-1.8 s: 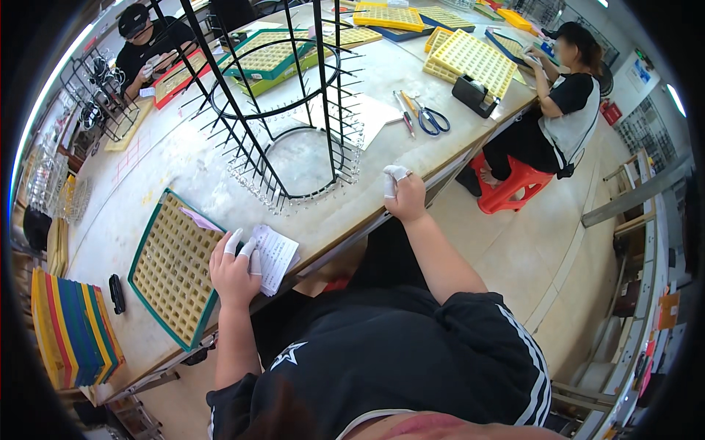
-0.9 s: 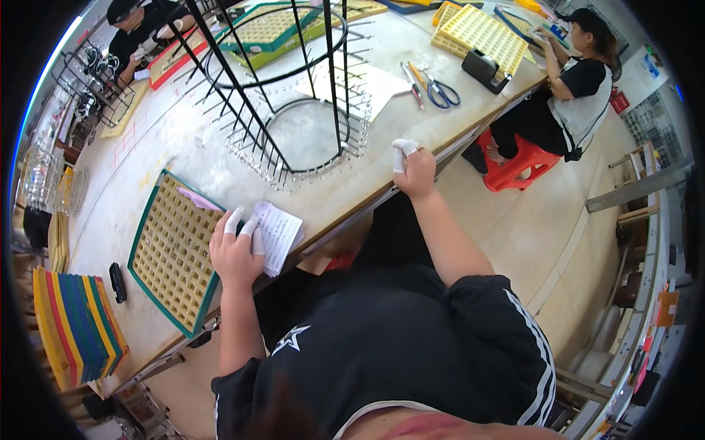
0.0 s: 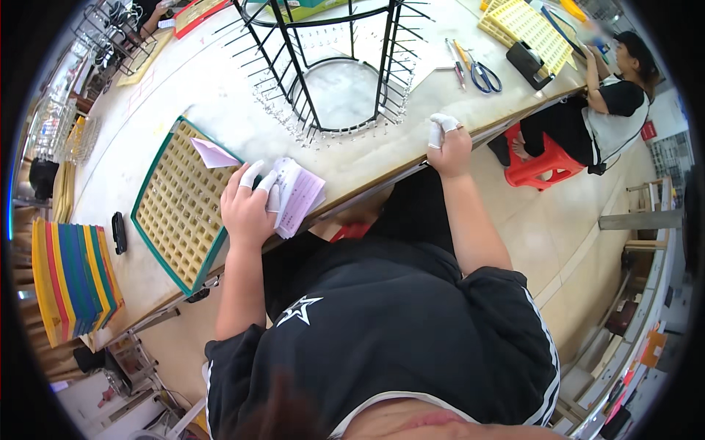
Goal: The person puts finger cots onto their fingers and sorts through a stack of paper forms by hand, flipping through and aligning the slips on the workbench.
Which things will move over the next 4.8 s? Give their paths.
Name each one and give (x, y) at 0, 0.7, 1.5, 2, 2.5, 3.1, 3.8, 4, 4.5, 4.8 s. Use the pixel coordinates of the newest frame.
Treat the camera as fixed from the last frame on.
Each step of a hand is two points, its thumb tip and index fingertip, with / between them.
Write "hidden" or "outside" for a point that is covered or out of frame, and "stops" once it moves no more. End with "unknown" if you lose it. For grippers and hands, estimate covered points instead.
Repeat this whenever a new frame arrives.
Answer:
right hand: (437, 124)/(435, 117) (466, 117)/(469, 104) (214, 378)/(192, 347) (332, 232)/(319, 220) (334, 203)/(325, 185) (339, 202)/(329, 189) (340, 199)/(333, 189) (340, 197)/(333, 189) (337, 184)/(329, 154) (387, 163)/(396, 138)

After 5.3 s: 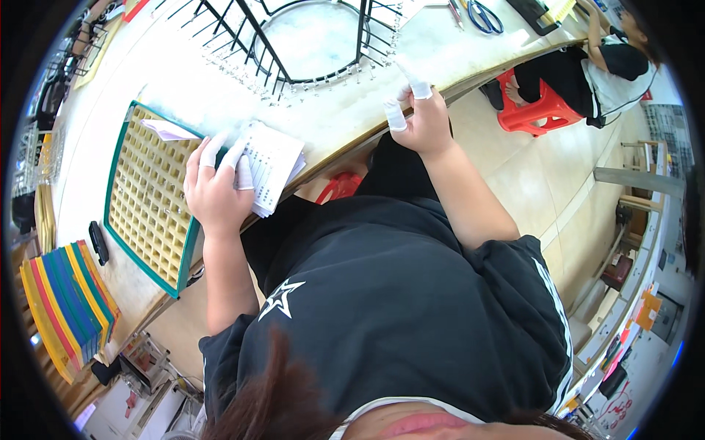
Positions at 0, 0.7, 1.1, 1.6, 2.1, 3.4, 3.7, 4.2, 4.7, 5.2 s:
right hand: (389, 98)/(398, 62) (382, 99)/(393, 67) (384, 97)/(392, 62) (386, 93)/(392, 61) (457, 36)/(451, 19) (435, 4)/outside stops

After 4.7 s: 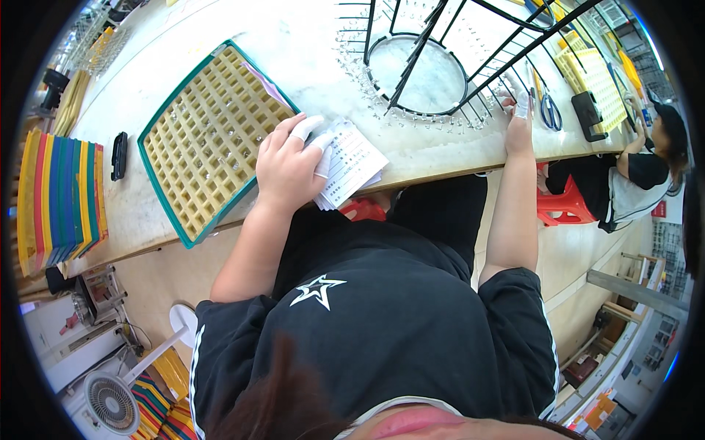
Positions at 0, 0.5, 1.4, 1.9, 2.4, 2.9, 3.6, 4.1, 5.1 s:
left hand: (319, 152)/(325, 139) (320, 150)/(325, 139) (320, 153)/(324, 143) (320, 153)/(324, 144) (320, 155)/(321, 147) (322, 153)/(319, 148) (317, 160)/(318, 153) (322, 151)/(325, 141) (321, 152)/(322, 144)
right hand: (521, 92)/(503, 81) (522, 93)/(505, 77) (523, 94)/(504, 91) stops

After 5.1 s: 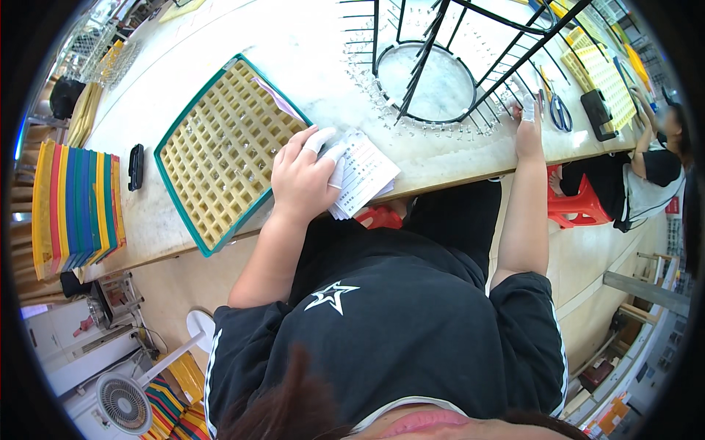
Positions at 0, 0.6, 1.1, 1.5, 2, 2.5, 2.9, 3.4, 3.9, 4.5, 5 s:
left hand: (334, 163)/(336, 155) (333, 165)/(333, 157) (336, 150)/(342, 132) (339, 74)/(349, 51) (336, 82)/(350, 58) (339, 77)/(346, 61) (339, 76)/(350, 59) (340, 76)/(353, 58) (339, 79)/(351, 58) (337, 75)/(351, 55) (340, 73)/(352, 57)

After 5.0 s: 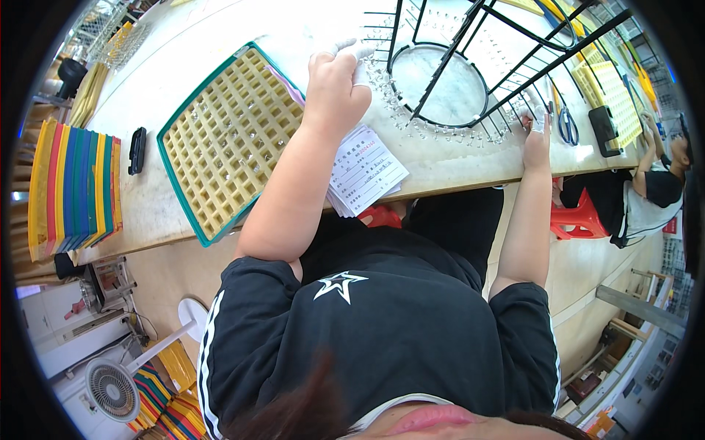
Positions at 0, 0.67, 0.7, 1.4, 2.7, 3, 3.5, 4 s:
left hand: (354, 68)/(368, 53) (353, 70)/(369, 52) (353, 69)/(369, 52) (356, 70)/(368, 54) (358, 75)/(371, 51) (360, 84)/(363, 58) (345, 73)/(354, 51) (330, 226)/(335, 225)
right hand: (538, 107)/(523, 112) (536, 109)/(526, 97) (536, 108)/(525, 96) (536, 109)/(526, 96) (537, 106)/(522, 111) (538, 110)/(523, 111) (529, 105)/(511, 98) (566, 150)/(551, 139)

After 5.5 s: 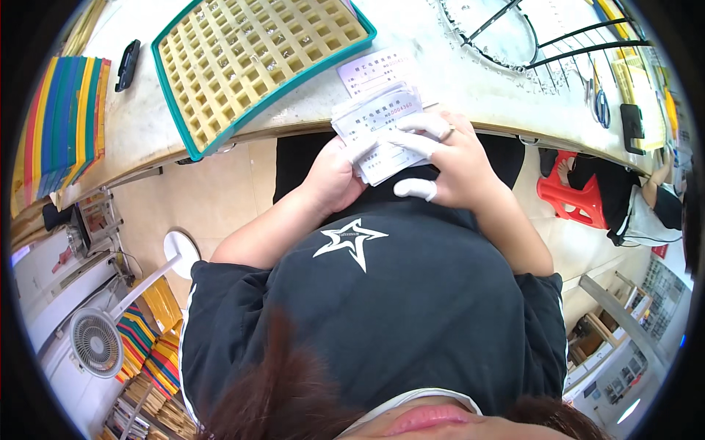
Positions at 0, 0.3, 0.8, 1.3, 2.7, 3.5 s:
stack of paper forms: (381, 132) (399, 132) (391, 118) (404, 119) (351, 68) (379, 84)
single paper slip: hidden hidden (456, 125) (514, 192) (469, 298) hidden
left hand: (375, 136)/(388, 116) (383, 146)/(401, 110) (376, 126)/(419, 107) (382, 140)/(415, 103) (327, 74)/(335, 46) (363, 69)/(370, 57)
right hand: (406, 174)/(399, 138) (433, 142)/(437, 128) (480, 140)/(489, 111) (510, 153)/(490, 161) (464, 305)/(464, 295) (462, 277)/(472, 275)

